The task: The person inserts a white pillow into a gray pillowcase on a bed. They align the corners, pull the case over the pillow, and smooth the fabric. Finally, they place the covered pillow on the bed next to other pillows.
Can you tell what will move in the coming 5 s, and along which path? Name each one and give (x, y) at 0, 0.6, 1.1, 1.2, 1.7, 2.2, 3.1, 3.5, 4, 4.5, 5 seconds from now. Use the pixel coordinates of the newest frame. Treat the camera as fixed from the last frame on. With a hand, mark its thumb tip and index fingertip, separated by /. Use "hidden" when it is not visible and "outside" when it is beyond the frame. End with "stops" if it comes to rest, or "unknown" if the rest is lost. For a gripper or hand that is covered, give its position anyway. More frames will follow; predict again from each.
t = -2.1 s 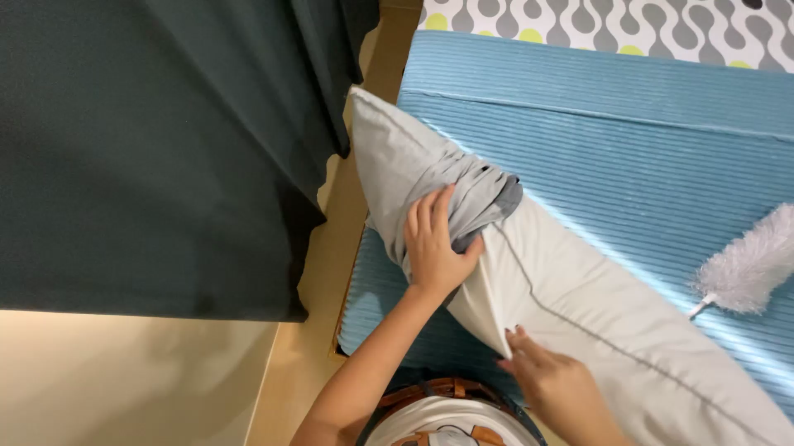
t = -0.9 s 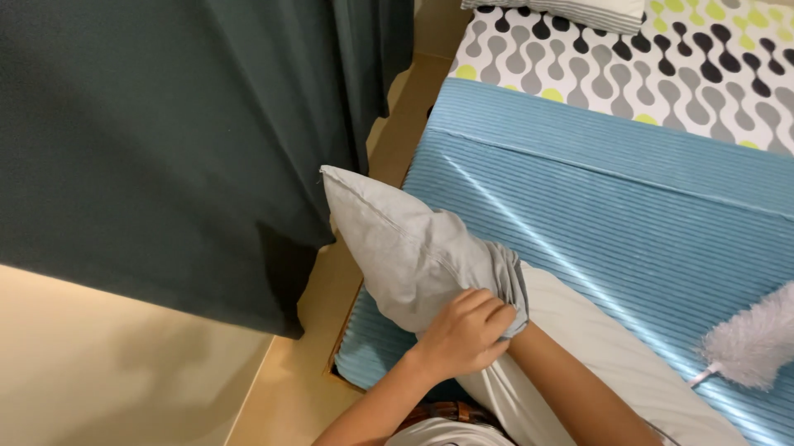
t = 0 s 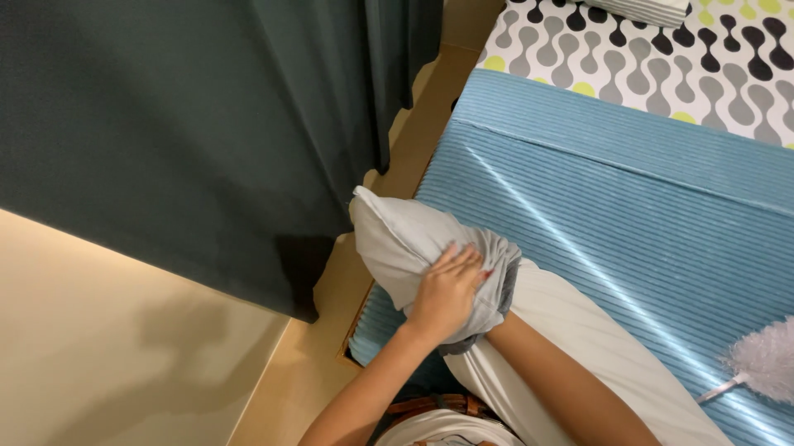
white pillow: (577, 341) (597, 358) (606, 354) (611, 354) (613, 371) (581, 374) (533, 335) (551, 338) (551, 336) (561, 326) (565, 336)
gray pillowcase: (422, 254) (465, 266) (472, 242) (480, 240) (476, 252) (484, 222) (422, 242) (420, 248) (418, 249) (420, 241) (416, 260)
left hand: (481, 273)/(481, 259) (541, 316)/(537, 292) (495, 348)/(472, 297) (491, 345)/(450, 290) (448, 321)/(437, 293) (479, 307)/(470, 298) (439, 321)/(422, 293) (430, 350)/(392, 334) (417, 361)/(380, 335) (440, 331)/(428, 319) (457, 379)/(442, 375)
right hand: (502, 354)/(505, 344) (498, 347)/(500, 335) (489, 325)/(493, 310) (485, 320)/(489, 304) (504, 330)/(508, 310) (572, 328)/(596, 294) (561, 279)/(568, 266) (480, 387)/(480, 355) (475, 398)/(453, 367) (480, 328)/(476, 314) (464, 365)/(455, 345)

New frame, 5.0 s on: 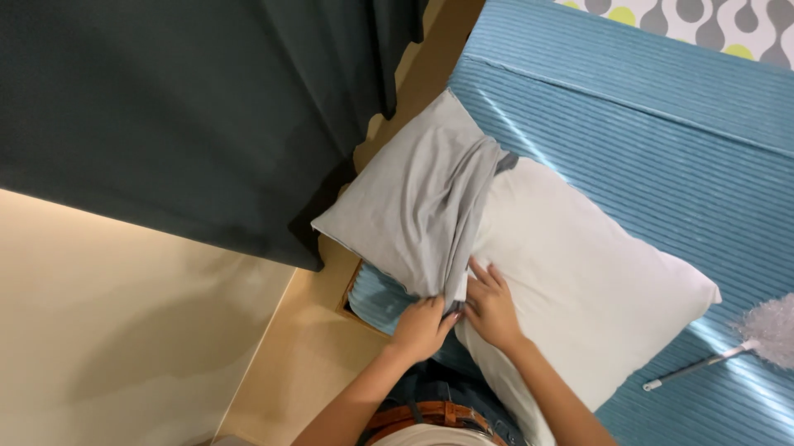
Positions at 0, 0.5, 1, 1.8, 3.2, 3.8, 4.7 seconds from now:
white pillow: (571, 273) (551, 289) (543, 308) (586, 323) (606, 314) (599, 316) (579, 293)
gray pillowcase: (416, 196) (417, 202) (394, 187) (387, 202) (398, 202) (395, 202) (430, 193)
left hand: (456, 315)/(442, 311) (447, 308)/(435, 307) (461, 203)/(449, 168) (505, 225)/(498, 199) (531, 256)/(519, 242) (538, 262)/(534, 230) (444, 305)/(438, 302)
right hand: (464, 302)/(455, 282) (582, 258)/(606, 247) (558, 366)/(556, 341) (486, 274)/(477, 247) (477, 250)/(484, 222) (492, 242)/(500, 221) (492, 341)/(497, 314)

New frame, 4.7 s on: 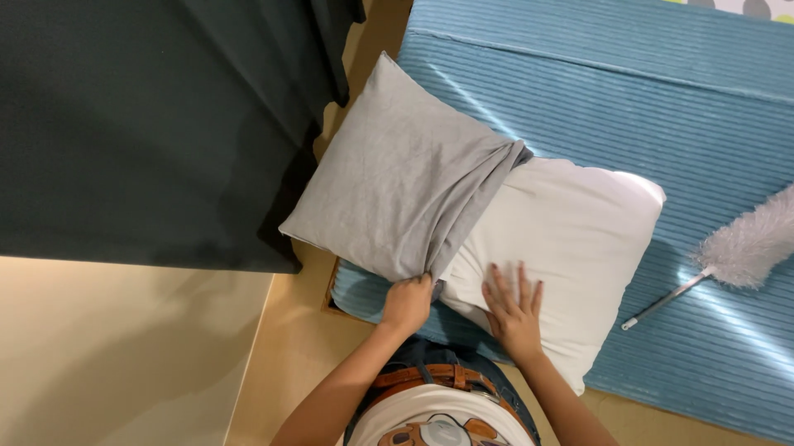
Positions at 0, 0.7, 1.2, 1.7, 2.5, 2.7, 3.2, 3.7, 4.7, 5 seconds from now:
white pillow: (558, 248) (525, 264) (544, 258) (530, 259) (522, 270) (533, 267) (528, 257) (513, 253) (485, 255) (478, 262)
gray pillowcase: (397, 173) (378, 174) (390, 179) (375, 181) (377, 189) (387, 187) (392, 181) (383, 174) (360, 173) (360, 175)
left hand: (430, 284)/(424, 282) (417, 289)/(417, 287) (441, 289)/(427, 289) (478, 247)/(457, 247) (420, 307)/(389, 285) (408, 293)/(383, 276) (400, 287)/(364, 284) (385, 304)/(372, 291) (398, 306)/(399, 307) (383, 286)/(366, 290)
right hand: (483, 311)/(483, 284) (429, 294)/(427, 265) (498, 198)/(484, 194) (463, 279)/(458, 268) (430, 305)/(428, 272) (432, 305)/(429, 274) (429, 308)/(422, 281) (419, 332)/(416, 299) (398, 239)/(421, 213) (398, 266)/(388, 247)

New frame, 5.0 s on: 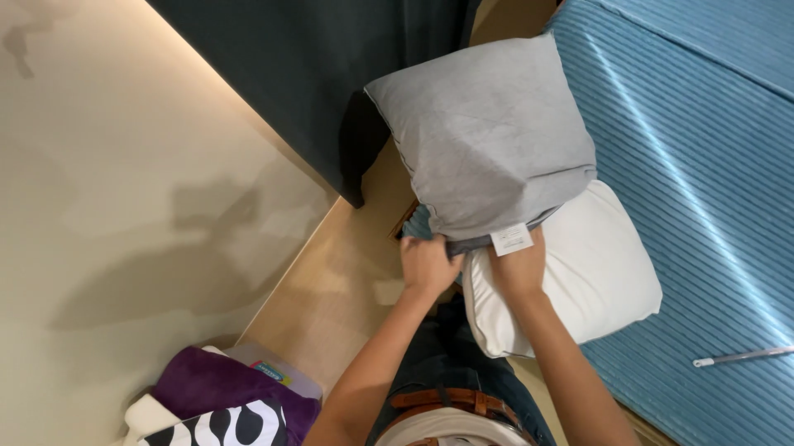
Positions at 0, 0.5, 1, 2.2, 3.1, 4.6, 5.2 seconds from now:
white pillow: (577, 266) (567, 273) (557, 277) (577, 271) (547, 273) (502, 350) (470, 358)
gray pillowcase: (486, 136) (478, 142) (477, 149) (485, 133) (505, 117) (499, 194) (497, 199)
left hand: (462, 253)/(442, 250) (437, 246)/(407, 224) (422, 254)/(409, 236) (448, 258)/(443, 242) (425, 220)/(419, 198) (414, 281)/(410, 255) (382, 330)/(403, 295)
right hand: (493, 239)/(494, 216) (471, 260)/(484, 240) (445, 269)/(476, 233) (535, 189)/(526, 192) (530, 171)/(524, 175) (434, 337)/(436, 320) (480, 316)/(498, 292)

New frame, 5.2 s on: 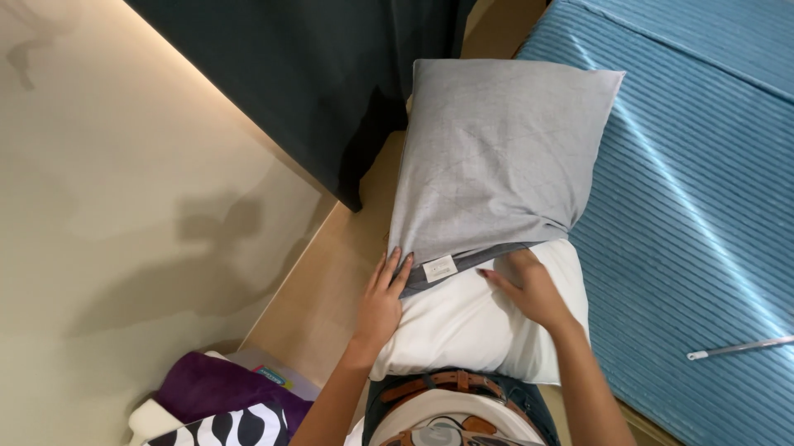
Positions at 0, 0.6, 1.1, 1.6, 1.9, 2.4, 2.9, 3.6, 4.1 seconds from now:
white pillow: (478, 316) (467, 304) (461, 316) (433, 302) (432, 310) (452, 336) (447, 343) (447, 344) (452, 325)
gray pillowcase: (499, 161) (497, 155) (494, 146) (491, 165) (500, 166) (502, 186) (502, 192) (489, 183) (492, 178)
left hand: (391, 295)/(411, 258) (410, 258)/(411, 220) (521, 239)/(533, 233) (534, 302)/(539, 297) (527, 303)/(535, 298) (421, 264)/(438, 243) (346, 307)/(340, 290) (445, 307)/(466, 298) (428, 288)/(438, 273)
right hand: (486, 276)/(502, 254) (555, 281)/(548, 288) (511, 284)/(513, 290) (523, 288)/(517, 291) (544, 288)/(564, 288) (535, 343)/(552, 309) (554, 345)/(567, 314) (500, 323)/(497, 322) (524, 311)/(525, 285)

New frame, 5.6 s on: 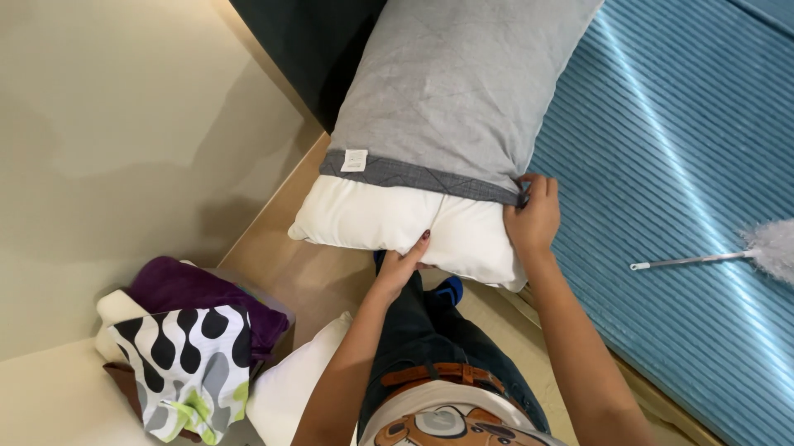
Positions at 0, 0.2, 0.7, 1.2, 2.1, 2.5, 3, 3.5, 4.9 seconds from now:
white pillow: (409, 223) (408, 214) (393, 213) (396, 209) (379, 242) (377, 238) (360, 249) (347, 240) (374, 256)
gray pillowcase: (453, 93) (453, 91) (453, 93) (465, 90) (454, 126) (461, 128) (459, 147) (451, 147) (496, 160)
left hand: (427, 239)/(430, 236) (432, 230)/(433, 223) (419, 224)/(417, 219) (420, 217)/(420, 207) (445, 247)/(446, 243) (444, 253)/(450, 249) (439, 260)/(436, 259) (416, 265)/(418, 273) (384, 246)/(393, 244)
right hand: (511, 198)/(522, 184) (525, 208)/(536, 193) (496, 215)/(507, 209) (505, 267)/(502, 260) (493, 324)/(492, 321) (488, 287)/(508, 273) (498, 329)/(496, 319) (461, 330)/(456, 326) (424, 290)/(420, 284)

